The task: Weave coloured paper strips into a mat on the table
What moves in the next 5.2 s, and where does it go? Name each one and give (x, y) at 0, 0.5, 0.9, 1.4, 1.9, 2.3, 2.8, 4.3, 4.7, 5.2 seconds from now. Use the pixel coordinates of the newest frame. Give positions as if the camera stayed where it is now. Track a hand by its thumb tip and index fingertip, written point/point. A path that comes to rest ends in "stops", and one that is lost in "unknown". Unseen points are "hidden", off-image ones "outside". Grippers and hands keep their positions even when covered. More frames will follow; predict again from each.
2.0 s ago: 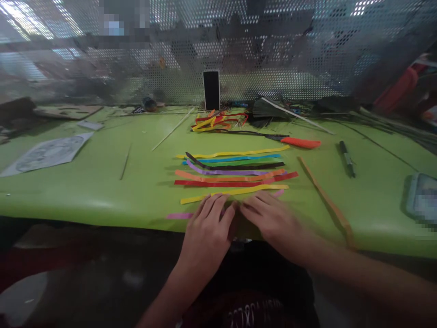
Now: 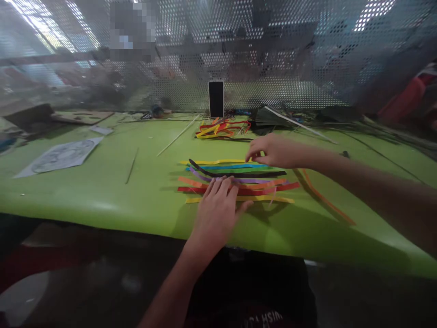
pink paper strip: (239, 192) (239, 210) stops
green paper strip: (236, 170) (236, 170) (236, 170) (229, 172) (225, 172) (225, 172) (225, 172) (225, 172) (234, 170) (231, 168)
blue paper strip: (235, 167) (232, 167) (225, 166) (225, 166) (225, 166) (225, 166) (227, 167) (226, 163) (219, 164) (219, 164)
yellow paper strip: (235, 161) (235, 161) (234, 161) (228, 161) (228, 161) (228, 161) (228, 161) (228, 158) (224, 158) (224, 158)
left hand: (250, 201)/(239, 187) (257, 249)/(242, 209) (257, 244)/(244, 209) (258, 238)/(250, 210) stops
right hand: (256, 157)/(249, 163) (246, 165)/(241, 171) (243, 159)/(237, 165) (238, 171)/(229, 179) (234, 177)/(232, 184) (233, 174)/(231, 181) (235, 163)/(230, 168) (235, 163)/(236, 164) (232, 166)/(235, 166) (234, 165)/(237, 169)

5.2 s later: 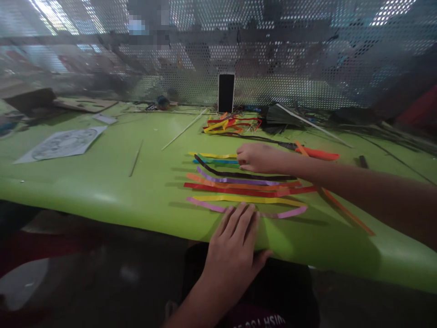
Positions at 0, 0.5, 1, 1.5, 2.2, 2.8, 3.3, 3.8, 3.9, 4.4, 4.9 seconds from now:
pink paper strip: (250, 214) (250, 214) (249, 214) (249, 213) (249, 214) (248, 214) (245, 212) stops
left hand: (270, 245)/(261, 214) (271, 245)/(261, 214) (270, 245)/(262, 213) (269, 244)/(262, 214) (268, 245)/(262, 215) (269, 245)/(264, 215) (269, 245)/(264, 216) (269, 245)/(262, 215) (266, 243)/(261, 215) (265, 243)/(259, 224) (269, 248)/(263, 219)
right hand: (243, 164)/(246, 168) (242, 171)/(240, 174) (241, 177)/(242, 181) (241, 176)/(242, 181) (242, 181)/(244, 186) (246, 191)/(247, 197) (246, 192)/(246, 200) (265, 204)/(261, 205) (262, 207)/(258, 207) (257, 207)/(252, 206) (334, 186)/(327, 181)

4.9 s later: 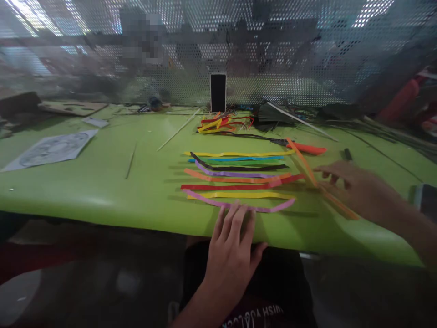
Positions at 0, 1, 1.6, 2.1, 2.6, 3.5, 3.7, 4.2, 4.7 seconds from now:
pink paper strip: (239, 208) (235, 182) (235, 182) (238, 208) (241, 198) (218, 213) (233, 223) (247, 244) (265, 241)
long orange paper strip: (316, 184) (330, 161) (285, 268) (268, 265) (258, 265) outside (354, 196) (337, 188) (337, 188)
left hand: (264, 237)/(258, 210) (235, 241)/(247, 226) (220, 230)/(222, 204) (219, 230)/(222, 209) (207, 198)/(217, 193) (198, 209)/(208, 213) (198, 217)/(206, 222) (200, 230)/(213, 233) (242, 266)/(224, 286)
right hand: (321, 176)/(316, 172) (343, 209)/(338, 195) (328, 302)/(304, 287) (296, 294)/(271, 275) (290, 302)/(267, 287) outside/(408, 233) (353, 198)/(345, 196) (292, 253)/(287, 256) (292, 219)/(294, 229)

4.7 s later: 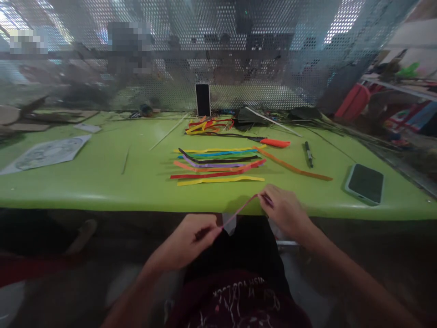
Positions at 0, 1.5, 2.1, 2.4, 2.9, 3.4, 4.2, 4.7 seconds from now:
pink paper strip: (239, 210) (225, 209) (209, 218) (198, 228) (195, 232) (231, 192) (217, 186) (210, 218)
left hand: (220, 226)/(206, 241) (203, 188)/(199, 197) (184, 187)/(190, 187) (185, 190)/(188, 194) (190, 195)/(195, 200) (190, 202)/(197, 198) (183, 191)/(188, 187) (228, 202)/(232, 205)
right hand: (261, 194)/(263, 202) (242, 238)/(256, 251) (226, 250)/(237, 267) (206, 286)/(218, 293) (197, 288)/(201, 296) (268, 199)/(279, 216) (256, 192)/(246, 194) (253, 201)/(243, 203)

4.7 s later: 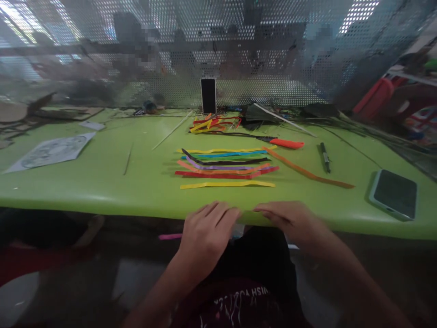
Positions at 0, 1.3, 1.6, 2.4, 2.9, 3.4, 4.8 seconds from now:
pink paper strip: (215, 229) (248, 236) (254, 234) (247, 211) (233, 194) (229, 194) (213, 206)
left hand: (235, 213)/(240, 215) (241, 225)/(250, 235) (240, 231)/(251, 242) (226, 219)/(231, 215) (200, 193)/(200, 196) (204, 203)/(211, 202) (240, 222)/(248, 210)
right hand: (264, 211)/(252, 212) (250, 247)/(255, 253) (261, 237)/(260, 238) (274, 204)/(276, 212) (264, 190)/(276, 201) (266, 191)/(268, 192) (254, 217)/(234, 207)

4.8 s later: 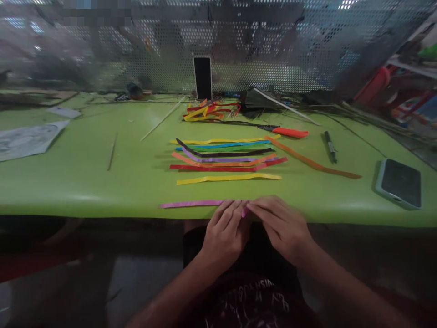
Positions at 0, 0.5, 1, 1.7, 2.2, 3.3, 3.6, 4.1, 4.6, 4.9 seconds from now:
pink paper strip: (215, 203) (216, 205) (220, 205) (220, 204) (219, 203) (221, 202) (219, 202) (217, 203) (227, 205) (231, 208)
right hand: (261, 214)/(241, 204) (264, 211)/(246, 199) (278, 214)/(262, 197) (262, 214)/(240, 201) (268, 215)/(247, 202) (278, 205)/(265, 198) (267, 198)/(263, 201) (245, 196)/(245, 205) (265, 206)/(273, 214) (284, 185)/(287, 201)

